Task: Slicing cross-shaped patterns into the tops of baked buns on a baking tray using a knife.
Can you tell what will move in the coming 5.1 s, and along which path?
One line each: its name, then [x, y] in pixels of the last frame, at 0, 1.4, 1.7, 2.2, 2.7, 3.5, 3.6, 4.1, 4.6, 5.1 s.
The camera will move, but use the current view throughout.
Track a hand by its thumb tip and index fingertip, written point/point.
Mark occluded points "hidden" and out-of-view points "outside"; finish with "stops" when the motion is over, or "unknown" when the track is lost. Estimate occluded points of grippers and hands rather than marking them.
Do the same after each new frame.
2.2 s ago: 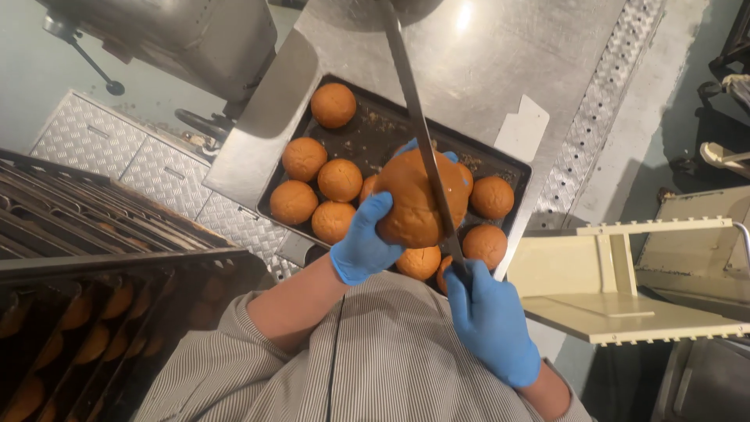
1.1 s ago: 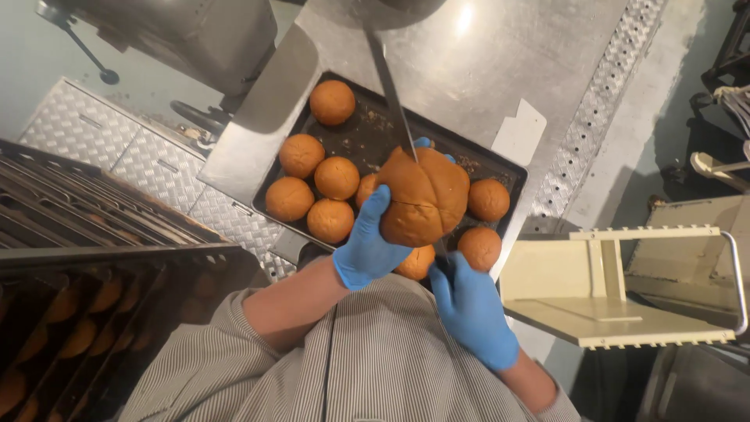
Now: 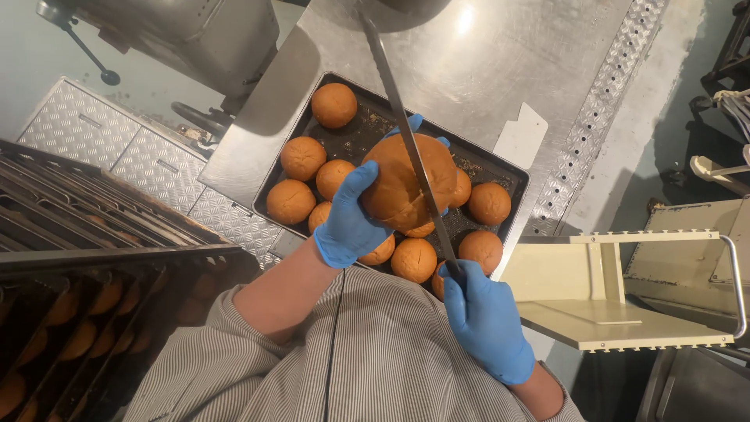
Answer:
long serrated bread knife: [412, 150] [423, 150] [420, 179] [417, 181] [419, 170] [405, 173] [408, 184] [474, 189] [490, 196] [506, 189]
round golden-brown bun: [408, 182] [429, 196] [414, 187] [410, 180] [423, 189] [408, 179] [401, 171] [379, 137] [369, 115] [369, 115]
round golden-brown bun: hidden hidden hidden hidden hidden hidden hidden [412, 182] [412, 184] [395, 143]
left hand: [368, 166]/[414, 150] [393, 184]/[417, 154] [386, 179]/[404, 142] [381, 176]/[405, 151] [399, 180]/[415, 164] [387, 180]/[385, 158] [382, 172]/[381, 157] [377, 174]/[382, 128] [419, 185]/[418, 158] [386, 125]/[392, 124]
right hand: [448, 280]/[446, 269] [446, 278]/[451, 270] [446, 298]/[451, 288] [444, 297]/[452, 291] [441, 286]/[450, 281] [427, 267]/[431, 267] [429, 259]/[439, 254] [477, 268]/[483, 267] [487, 262]/[495, 260] [492, 253]/[500, 249]

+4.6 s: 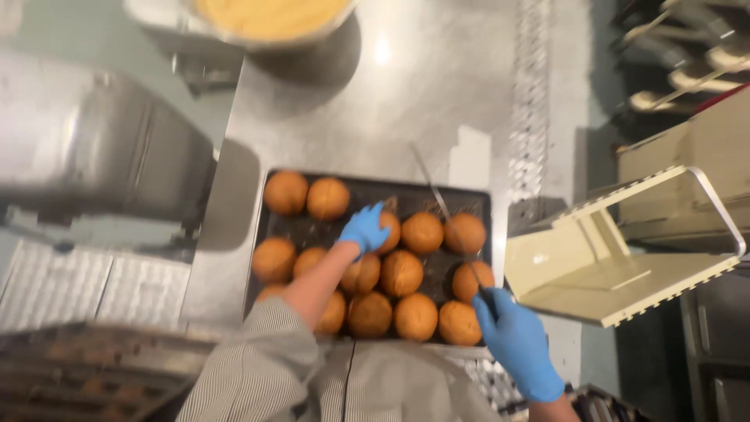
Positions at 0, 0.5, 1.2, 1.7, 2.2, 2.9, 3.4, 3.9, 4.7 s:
long serrated bread knife: [455, 232] [466, 222] [384, 218] [359, 248] [358, 264] [357, 239] [353, 235] [363, 255] [359, 263]
round golden-brown bun: [381, 231] [345, 212] [371, 275] [346, 260] [360, 288] [347, 287] [371, 293] [351, 274] [365, 286]
left hand: [389, 229]/[378, 202] [330, 199]/[338, 190] [318, 287]/[373, 218] [306, 274]/[354, 234] [314, 309]/[364, 257] [295, 305]/[354, 245] [333, 313]/[367, 249] [309, 300]/[349, 240] [282, 290]/[367, 244]
right hand: [476, 301]/[483, 294] [477, 291]/[484, 281] [437, 343]/[437, 322] [425, 351]/[428, 336] [420, 363]/[425, 348] [437, 371]/[435, 354] [422, 354]/[429, 342] [428, 355]/[434, 346] [439, 347]/[444, 335]

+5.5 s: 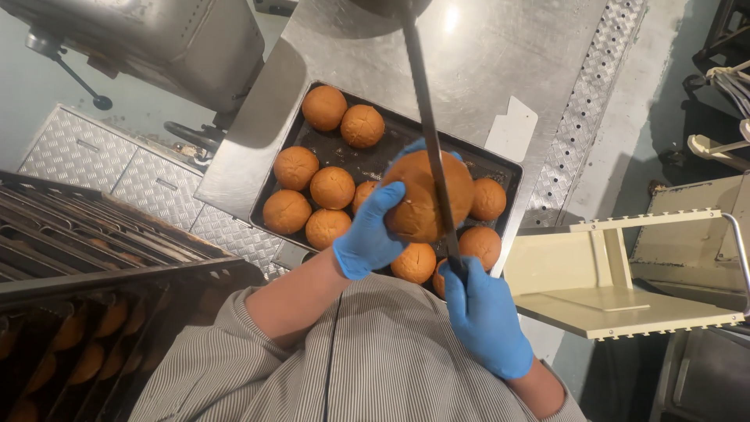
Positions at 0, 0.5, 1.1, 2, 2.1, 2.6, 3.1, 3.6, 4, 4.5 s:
long serrated bread knife: [431, 141] [416, 149] [410, 158] [503, 167] [512, 170] [577, 169] [566, 116] [420, 151] stops
round golden-brown bun: [427, 196] [422, 187] [414, 166] [409, 122] [415, 115] [404, 115] stops
round golden-brown bun: [452, 180] [452, 180] [452, 180] [452, 180] [452, 180] [464, 165] [474, 195] [404, 172] [411, 168] [416, 168]
left hand: [393, 183]/[423, 167] [394, 180]/[424, 162] [374, 166]/[410, 134] [402, 160]/[416, 119] [408, 157]/[419, 111] [467, 183]/[473, 134] [442, 182]/[473, 135] [359, 153]/[411, 117] [365, 157]/[419, 120] [376, 158]/[427, 124]
right hand: [449, 277]/[447, 267] [444, 273]/[450, 265] [439, 269]/[447, 259] [497, 230]/[499, 231] [502, 235]/[503, 239] [525, 241]/[525, 240] [517, 204]/[501, 199] [453, 256]/[454, 239] [456, 262]/[455, 247] [456, 269]/[456, 257]

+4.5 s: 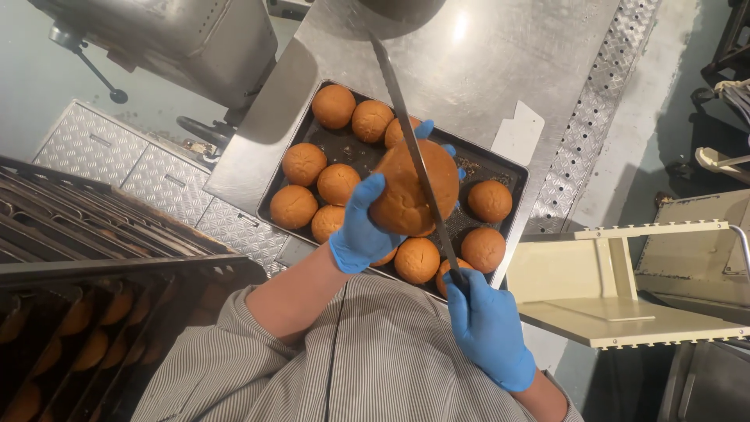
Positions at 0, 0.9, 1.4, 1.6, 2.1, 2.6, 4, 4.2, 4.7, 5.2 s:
long serrated bread knife: [420, 164] [414, 161] [409, 164] [407, 169] [421, 161] [415, 169] [410, 167] [413, 180] [427, 158] [437, 143]
round golden-brown bun: [414, 188] [426, 204] [425, 208] [423, 209] [409, 185] [413, 190] [427, 205] [426, 205] [414, 185] [432, 191]
left hand: [374, 180]/[425, 146] [395, 191]/[432, 174] [388, 206]/[432, 159] [363, 189]/[424, 191] [368, 177]/[414, 143] [373, 181]/[411, 145] [380, 189]/[422, 161] [360, 173]/[430, 161] [371, 164]/[424, 146] [403, 189]/[434, 158]
right hand: [451, 289]/[452, 276] [443, 272]/[448, 264] [448, 279]/[442, 277] [453, 279]/[456, 273] [453, 282]/[455, 272] [453, 282]/[458, 275] [448, 276]/[448, 280] [460, 275]/[467, 268] [453, 286]/[452, 272] [454, 273]/[457, 266]

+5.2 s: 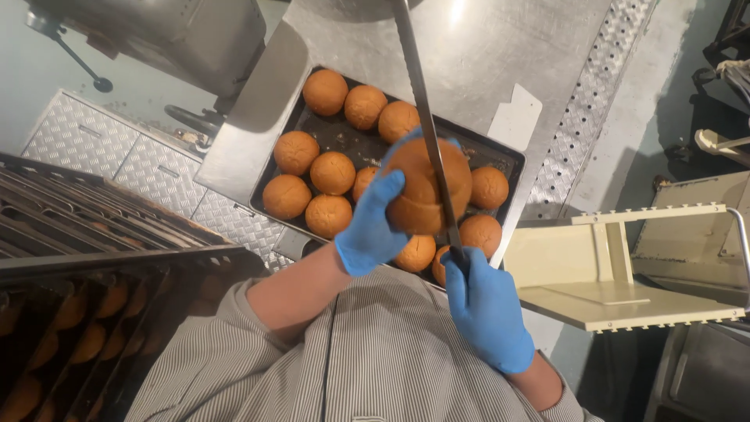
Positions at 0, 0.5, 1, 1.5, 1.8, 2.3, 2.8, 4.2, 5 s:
long serrated bread knife: [430, 135] [420, 158] [419, 173] [442, 173] [554, 178] [592, 204] [629, 200] [398, 159] [396, 156]
round golden-brown bun: [425, 185] [410, 161] [422, 184] [435, 172] [452, 171] [443, 142] stops
round golden-brown bun: [487, 188] [487, 188] [487, 188] [487, 188] [487, 188] [510, 179] [526, 216] [379, 163] [405, 176]
left hand: [396, 184]/[427, 150] [378, 153]/[419, 134] [380, 162]/[425, 149] [426, 170]/[419, 150] [452, 166]/[437, 135] [471, 200]/[497, 179] [493, 249]/[527, 199] [356, 181]/[392, 153] [352, 163]/[416, 153]
right hand: [449, 267]/[452, 260] [444, 280]/[447, 273] [439, 287]/[443, 278] [458, 253]/[463, 249] [530, 261]/[527, 264] [553, 276]/[549, 280] [547, 259]/[545, 256] [433, 262]/[437, 255] [443, 260]/[445, 251]

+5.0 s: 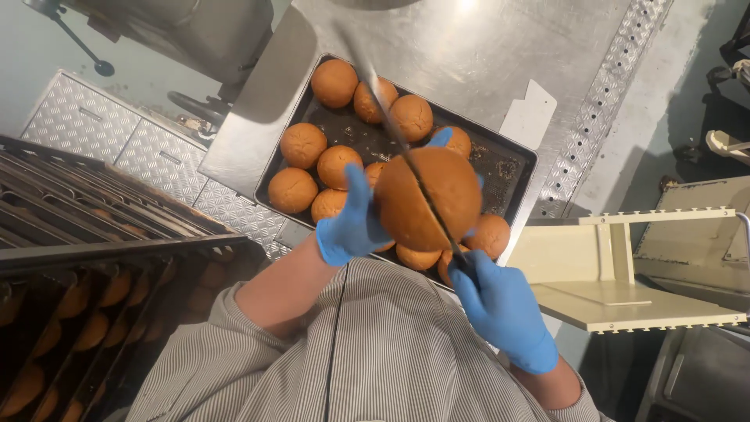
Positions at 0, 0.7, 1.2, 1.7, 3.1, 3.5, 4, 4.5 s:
long serrated bread knife: [410, 162] [421, 137] [412, 159] [413, 166] [434, 145] [432, 163] [441, 138] [461, 147]
round golden-brown bun: [428, 198] [427, 192] [415, 177] [420, 192] [429, 182] [428, 178] [454, 195] [491, 161]
left hand: [367, 173]/[433, 161] [389, 185]/[426, 144] [373, 171]/[424, 140] [368, 181]/[425, 145] [390, 169]/[423, 135] [391, 166]/[419, 135] [421, 183]/[450, 145] [454, 157]/[473, 130]
right hand: [455, 272]/[457, 262] [451, 267]/[457, 260] [445, 275]/[454, 271] [447, 286]/[447, 279] [448, 275]/[455, 267] [448, 284]/[456, 276] [448, 265]/[456, 260] [461, 254]/[470, 250]

